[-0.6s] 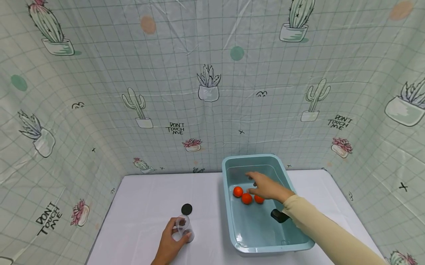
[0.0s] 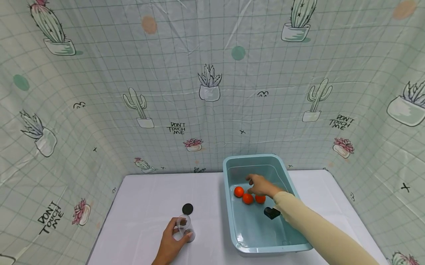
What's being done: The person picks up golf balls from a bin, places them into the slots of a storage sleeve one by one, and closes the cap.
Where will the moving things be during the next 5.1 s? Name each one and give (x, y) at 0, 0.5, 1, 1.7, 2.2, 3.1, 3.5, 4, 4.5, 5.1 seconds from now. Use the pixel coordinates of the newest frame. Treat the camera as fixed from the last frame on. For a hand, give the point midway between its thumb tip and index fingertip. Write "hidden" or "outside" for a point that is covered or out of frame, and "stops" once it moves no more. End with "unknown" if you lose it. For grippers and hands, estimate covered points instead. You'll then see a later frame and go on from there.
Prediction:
orange golf ball: (248, 199) (248, 199) (248, 199) (248, 199) (248, 195) (244, 190) (236, 191) (221, 195) (208, 203) (196, 211)
right hand: (247, 185) (246, 188) (247, 194) (247, 198) (248, 194) (243, 190) (235, 191) (222, 195) (208, 204) (197, 212)

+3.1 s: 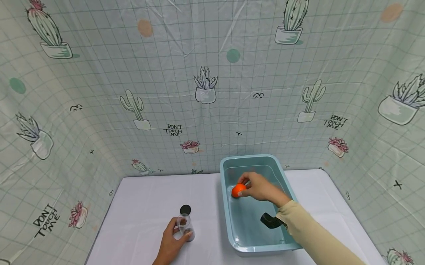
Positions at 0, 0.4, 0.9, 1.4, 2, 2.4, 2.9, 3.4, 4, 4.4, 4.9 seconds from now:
orange golf ball: (241, 190) (233, 192) (218, 196) (205, 204) (193, 212) (188, 216) (185, 217) (185, 217) (187, 230) stops
right hand: (240, 190) (232, 192) (219, 196) (205, 204) (194, 213) (189, 216) (186, 216) (185, 217) (194, 206) (216, 192) (239, 183)

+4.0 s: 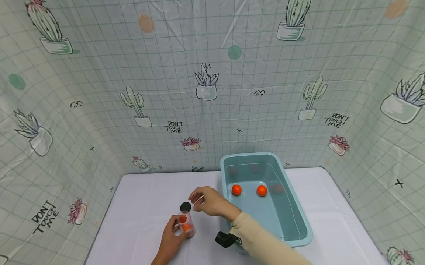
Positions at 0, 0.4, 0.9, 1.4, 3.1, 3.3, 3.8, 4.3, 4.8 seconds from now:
orange golf ball: (262, 191) (262, 191) (262, 191) (262, 191) hidden (256, 196) (251, 182) (250, 181) (241, 188)
right hand: (194, 204) (217, 190) (239, 181) (251, 177) unknown

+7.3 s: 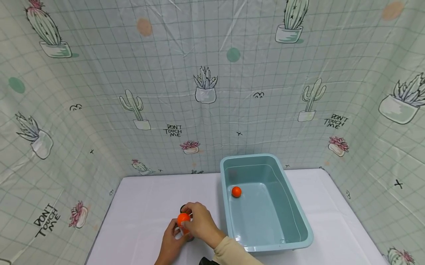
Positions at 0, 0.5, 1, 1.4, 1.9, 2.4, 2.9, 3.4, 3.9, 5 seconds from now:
right hand: (184, 216) (195, 207) (225, 186) (238, 176) (242, 172) (241, 175) (240, 178) (238, 183) stops

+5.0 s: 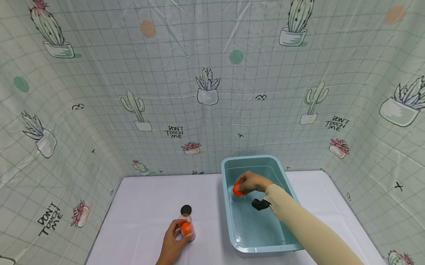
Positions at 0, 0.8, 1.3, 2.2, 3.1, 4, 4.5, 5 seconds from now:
orange golf ball: (238, 190) (242, 188) (233, 197) (197, 223) (189, 223) (187, 225) stops
right hand: (238, 187) (241, 185) (232, 193) (196, 219) (188, 219) (189, 215) (196, 213) (199, 213)

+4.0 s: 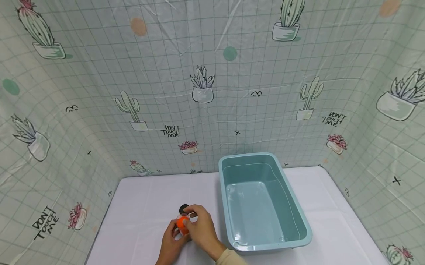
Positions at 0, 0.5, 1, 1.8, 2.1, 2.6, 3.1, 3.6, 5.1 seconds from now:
round black cap: (184, 209) (184, 209) (184, 209) (184, 209) (184, 209) (184, 209) (185, 209) (185, 210) (195, 211)
right hand: (186, 214) (194, 212) (197, 212) (193, 210) (193, 209) (190, 207) (186, 208) (187, 208) (195, 208)

